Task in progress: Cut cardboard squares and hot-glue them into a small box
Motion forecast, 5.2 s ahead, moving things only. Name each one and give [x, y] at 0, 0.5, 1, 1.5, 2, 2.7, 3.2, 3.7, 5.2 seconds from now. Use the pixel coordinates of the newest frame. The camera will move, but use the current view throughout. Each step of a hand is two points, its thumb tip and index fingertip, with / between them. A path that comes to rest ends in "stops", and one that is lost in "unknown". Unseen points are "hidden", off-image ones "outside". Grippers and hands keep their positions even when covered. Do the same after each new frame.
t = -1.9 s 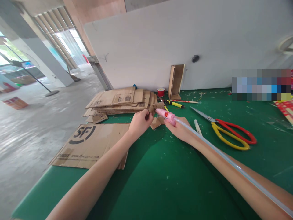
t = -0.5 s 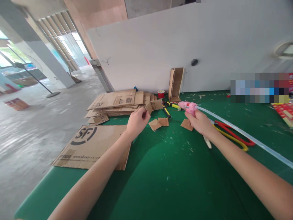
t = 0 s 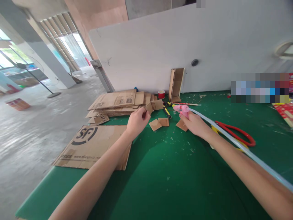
L-shaped glued cardboard piece: [154, 106] [154, 107] [158, 110] [165, 120] [166, 124] [165, 122] [165, 121] [166, 121] [167, 122]
left hand: [146, 113]/[145, 117] [147, 113]/[145, 117] [149, 116]/[146, 120] [156, 126]/[152, 130] [159, 130]/[157, 132] [160, 126]/[158, 129] [161, 126]/[159, 129] stops
right hand: [180, 114]/[178, 114] [180, 116]/[181, 116] [178, 129]/[189, 132] [171, 126]/[177, 131] [170, 128]/[175, 133] [169, 125]/[173, 128] [169, 124]/[173, 127] [170, 124]/[173, 127] [180, 131]/[186, 133]

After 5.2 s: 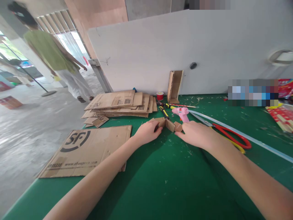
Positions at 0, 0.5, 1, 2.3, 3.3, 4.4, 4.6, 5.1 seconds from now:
pink hot glue gun: [182, 112] [182, 112] [182, 112] [182, 112] hidden [194, 122] [192, 129] [186, 129]
cardboard square printed F4: hidden hidden [154, 124] [156, 148] [162, 158] stops
scissors with red and yellow handles: [225, 133] [225, 133] hidden [225, 126] stops
left hand: [161, 128]/[157, 131] [153, 131]/[158, 122] [151, 126]/[152, 124] [158, 145]/[158, 142] [161, 130]/[153, 126] [163, 135]/[158, 136] [163, 133]/[159, 135] [162, 132]/[158, 136]
right hand: [178, 133]/[184, 135] [201, 136]/[202, 139] unknown

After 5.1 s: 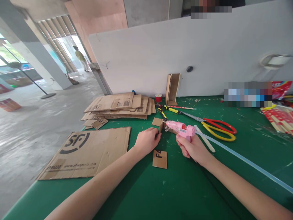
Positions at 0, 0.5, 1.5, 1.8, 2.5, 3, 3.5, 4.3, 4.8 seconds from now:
pink hot glue gun: [182, 130] [181, 129] [193, 123] [194, 124] [191, 124] [193, 124] [193, 124] [192, 125] [195, 124]
L-shaped glued cardboard piece: [163, 126] [163, 127] [164, 126] [163, 126] [162, 126] [164, 125] [158, 123] [163, 125] [163, 125]
left hand: [160, 134]/[156, 138] [159, 134]/[156, 138] [154, 129]/[155, 129] [154, 128]/[155, 124] [153, 128]/[156, 126] [156, 132]/[156, 133] [156, 134]/[154, 134] [155, 135]/[154, 137] [160, 135]/[156, 132]
right hand: [176, 135]/[181, 144] [175, 134]/[181, 143] [186, 128]/[184, 132] [190, 128]/[189, 135] [187, 127]/[187, 136] stops

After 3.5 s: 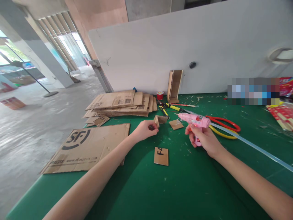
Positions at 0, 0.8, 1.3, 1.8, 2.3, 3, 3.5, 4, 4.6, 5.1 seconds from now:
pink hot glue gun: [195, 121] [195, 122] [197, 121] [194, 124] [191, 123] [190, 125] [190, 125] [190, 125] [190, 127] [190, 129]
L-shaped glued cardboard piece: [159, 120] [164, 123] [164, 123] [162, 125] stops
left hand: [157, 131]/[155, 132] [157, 132]/[155, 134] [162, 133]/[158, 129] [154, 127]/[155, 127] stops
right hand: [190, 124]/[188, 133] [189, 125]/[187, 133] [190, 123]/[187, 131] [191, 127]/[190, 137] [186, 127]/[190, 138] [184, 129]/[192, 140] [185, 129]/[193, 140] [184, 130]/[193, 141] [186, 131]/[195, 143] [186, 133]/[196, 144]

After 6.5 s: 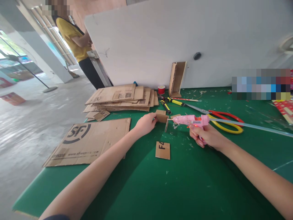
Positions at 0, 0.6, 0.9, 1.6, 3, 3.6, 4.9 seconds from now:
pink hot glue gun: [193, 121] [195, 121] [199, 116] [200, 117] [197, 119] stops
L-shaped glued cardboard piece: [164, 120] [164, 120] [163, 121] [164, 123] [166, 126] stops
left hand: [155, 120]/[157, 121] [155, 120]/[158, 121] [156, 119]/[161, 116] [161, 138]/[156, 130] [160, 130]/[157, 129] stops
right hand: [187, 127]/[197, 137] [191, 126]/[196, 136] [195, 119]/[190, 126] [196, 120]/[190, 127] [193, 121]/[193, 132] [192, 122]/[195, 133] [191, 124]/[196, 134]

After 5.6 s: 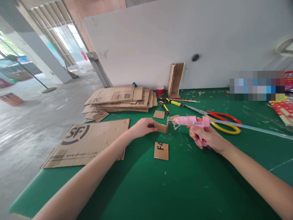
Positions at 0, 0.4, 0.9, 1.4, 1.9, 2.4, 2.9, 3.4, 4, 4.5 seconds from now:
pink hot glue gun: [195, 122] [195, 123] [195, 124] [195, 125] [195, 124] [194, 122] [193, 119] [194, 119] [198, 114] hidden
left hand: [158, 129]/[155, 130] [158, 130]/[155, 130] [158, 130]/[155, 130] [158, 130]/[155, 130] [157, 130]/[155, 130] [158, 130]/[155, 130] [158, 130]/[154, 131] [158, 130]/[154, 131] [151, 129]/[153, 120] [160, 156]/[156, 148]
right hand: [190, 126]/[194, 134] [189, 128]/[194, 137] [190, 129]/[196, 139] [191, 130]/[197, 141] [190, 128]/[198, 140] [190, 125]/[195, 136] [188, 123]/[192, 132] [189, 123]/[191, 133] [191, 118]/[191, 121] unknown

